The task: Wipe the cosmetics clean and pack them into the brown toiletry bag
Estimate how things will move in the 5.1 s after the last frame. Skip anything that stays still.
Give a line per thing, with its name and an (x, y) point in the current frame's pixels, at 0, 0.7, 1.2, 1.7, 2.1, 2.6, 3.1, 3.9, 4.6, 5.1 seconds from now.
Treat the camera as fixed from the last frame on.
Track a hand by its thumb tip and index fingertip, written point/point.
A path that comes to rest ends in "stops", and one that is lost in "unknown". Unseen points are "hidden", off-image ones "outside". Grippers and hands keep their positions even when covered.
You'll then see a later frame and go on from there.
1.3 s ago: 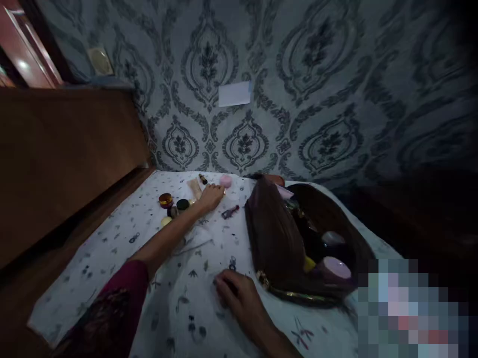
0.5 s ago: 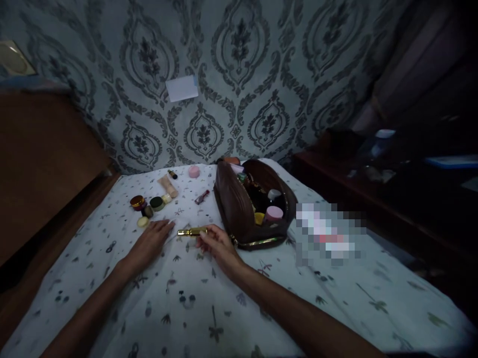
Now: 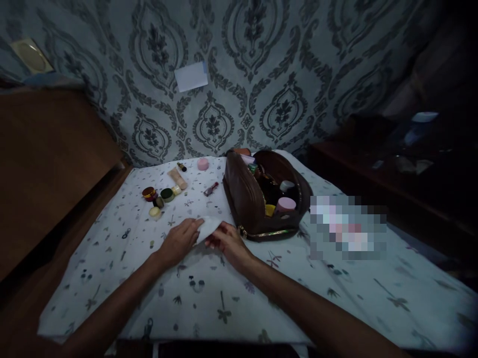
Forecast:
gold cosmetic tube: (203, 223) (204, 227) (200, 232) (198, 238) (201, 222) (199, 227) (200, 225) (201, 222) (199, 225) (200, 227)
white wipe: (207, 229) (190, 229) (190, 237) (187, 236) (186, 235) (187, 242) (187, 244) (188, 244) (188, 247) (189, 248)
left hand: (197, 230)/(202, 224) (185, 216)/(191, 221) (188, 221)/(183, 234) unknown
right hand: (207, 227)/(207, 225) (203, 230)/(205, 229) (200, 232)/(202, 236) (200, 244)/(194, 236) (206, 226)/(209, 223) (203, 234)/(205, 226) (204, 233)/(207, 223) (205, 228)/(209, 224) (204, 229)/(208, 227) (204, 229)/(207, 229)

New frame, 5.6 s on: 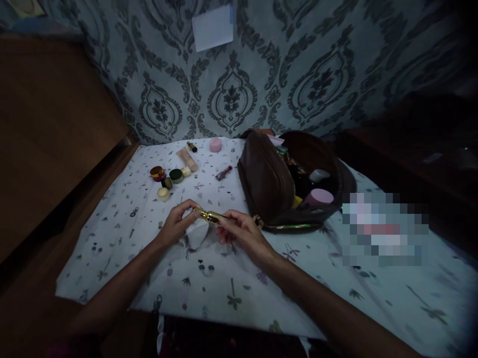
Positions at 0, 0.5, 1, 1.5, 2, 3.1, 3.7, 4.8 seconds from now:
gold cosmetic tube: (212, 217) (207, 216) (214, 227) (212, 229) (217, 220) (212, 219) (237, 233) (323, 146)
white wipe: (197, 233) (200, 246) (205, 248) (201, 254) (203, 241) (205, 244) (218, 253) (248, 236)
left hand: (201, 211)/(200, 213) (214, 227)/(213, 218) (216, 238)/(215, 236) (213, 240)/(215, 238) (210, 220)/(212, 222) (208, 210)/(209, 212) (226, 237)/(220, 230) (255, 211)/(244, 224)
right hand: (218, 218)/(218, 224) (214, 221)/(212, 224) (217, 215)/(217, 218) (217, 221)/(217, 221) (217, 219)/(223, 221) (216, 231)/(221, 231) (232, 239)/(232, 228) (319, 142)/(323, 137)

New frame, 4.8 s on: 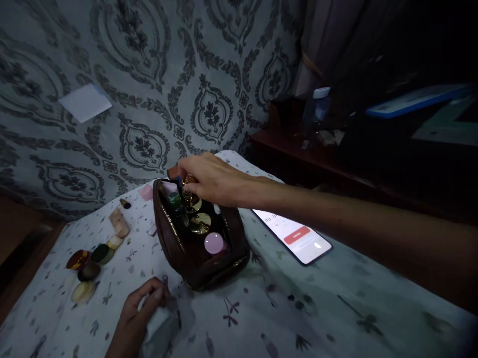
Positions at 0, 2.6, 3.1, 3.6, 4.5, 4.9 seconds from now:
white wipe: (161, 328) (148, 240) (132, 239) (137, 287) (127, 284) (109, 290)
left hand: (164, 284)/(163, 302) (173, 205)/(175, 200) (149, 199)/(152, 194) (140, 287)/(140, 267) (126, 285)/(134, 281) (111, 289)/(117, 286)

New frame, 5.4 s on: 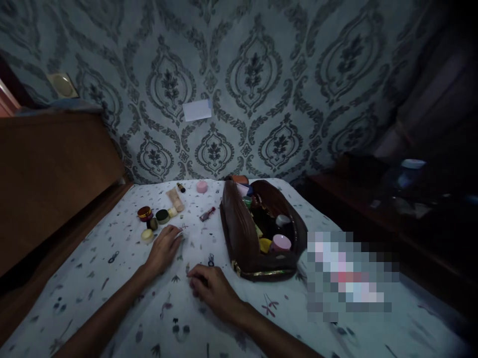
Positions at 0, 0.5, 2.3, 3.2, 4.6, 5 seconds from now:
white wipe: (179, 236) hidden (181, 259) (163, 254) (178, 271) (170, 272)
dark pink lip gloss tube: (208, 214) (211, 212) (191, 260) (181, 262) (193, 271) (191, 270)
left hand: (181, 235)/(185, 233) (208, 216)/(209, 213) (182, 237)/(182, 250) (170, 236)/(164, 249) (175, 269)/(183, 266) (167, 267)/(175, 263)
right hand: (194, 281)/(185, 280) (196, 283)/(185, 282) (189, 277)/(190, 269) (183, 266)/(187, 263) (194, 278)/(194, 275) (191, 279)/(193, 275)

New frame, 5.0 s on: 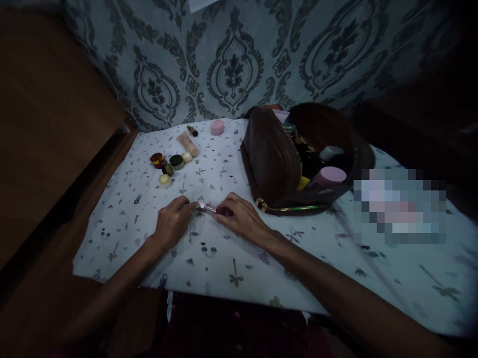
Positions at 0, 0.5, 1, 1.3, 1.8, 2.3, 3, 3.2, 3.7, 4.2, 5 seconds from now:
white wipe: (194, 211) (209, 216) (193, 213) (193, 214) (207, 216) (193, 214) (207, 218) (194, 213) (211, 216) (208, 219) (203, 215)
left hand: (191, 207)/(198, 204) (209, 218)/(217, 213) (190, 212)/(197, 207) (190, 213)/(196, 209) (207, 217)/(215, 213) (190, 211)/(196, 207) (201, 217)/(209, 211) (191, 212)/(198, 206) (206, 221)/(213, 214) (202, 221)/(210, 214) (202, 217)/(206, 213)

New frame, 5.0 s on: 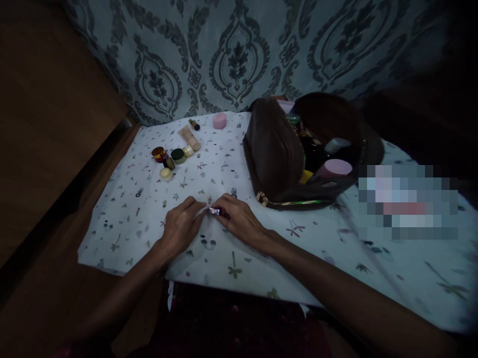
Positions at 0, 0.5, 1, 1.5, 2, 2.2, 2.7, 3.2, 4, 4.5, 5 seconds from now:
white wipe: (204, 209) (205, 209) (191, 210) (209, 215) hidden hidden hidden hidden hidden hidden hidden
left hand: (202, 211)/(207, 206) (201, 212)/(206, 207) (190, 210)/(195, 205) (205, 214)/(211, 210) (198, 213)/(206, 212) (190, 214)/(198, 210) (193, 214)/(200, 210) (208, 221)/(215, 218) (204, 217)/(210, 216) (192, 215)/(197, 215) (211, 220)/(217, 221)
right hand: (217, 213)/(211, 212) (218, 214)/(209, 200) (215, 214)/(217, 212) (217, 216)/(218, 214) (217, 218)/(218, 215) (214, 220)/(215, 214) (217, 218)/(216, 215) (217, 218)/(217, 215) (217, 219)/(214, 217) (217, 221)/(211, 210) (217, 219)/(216, 216)

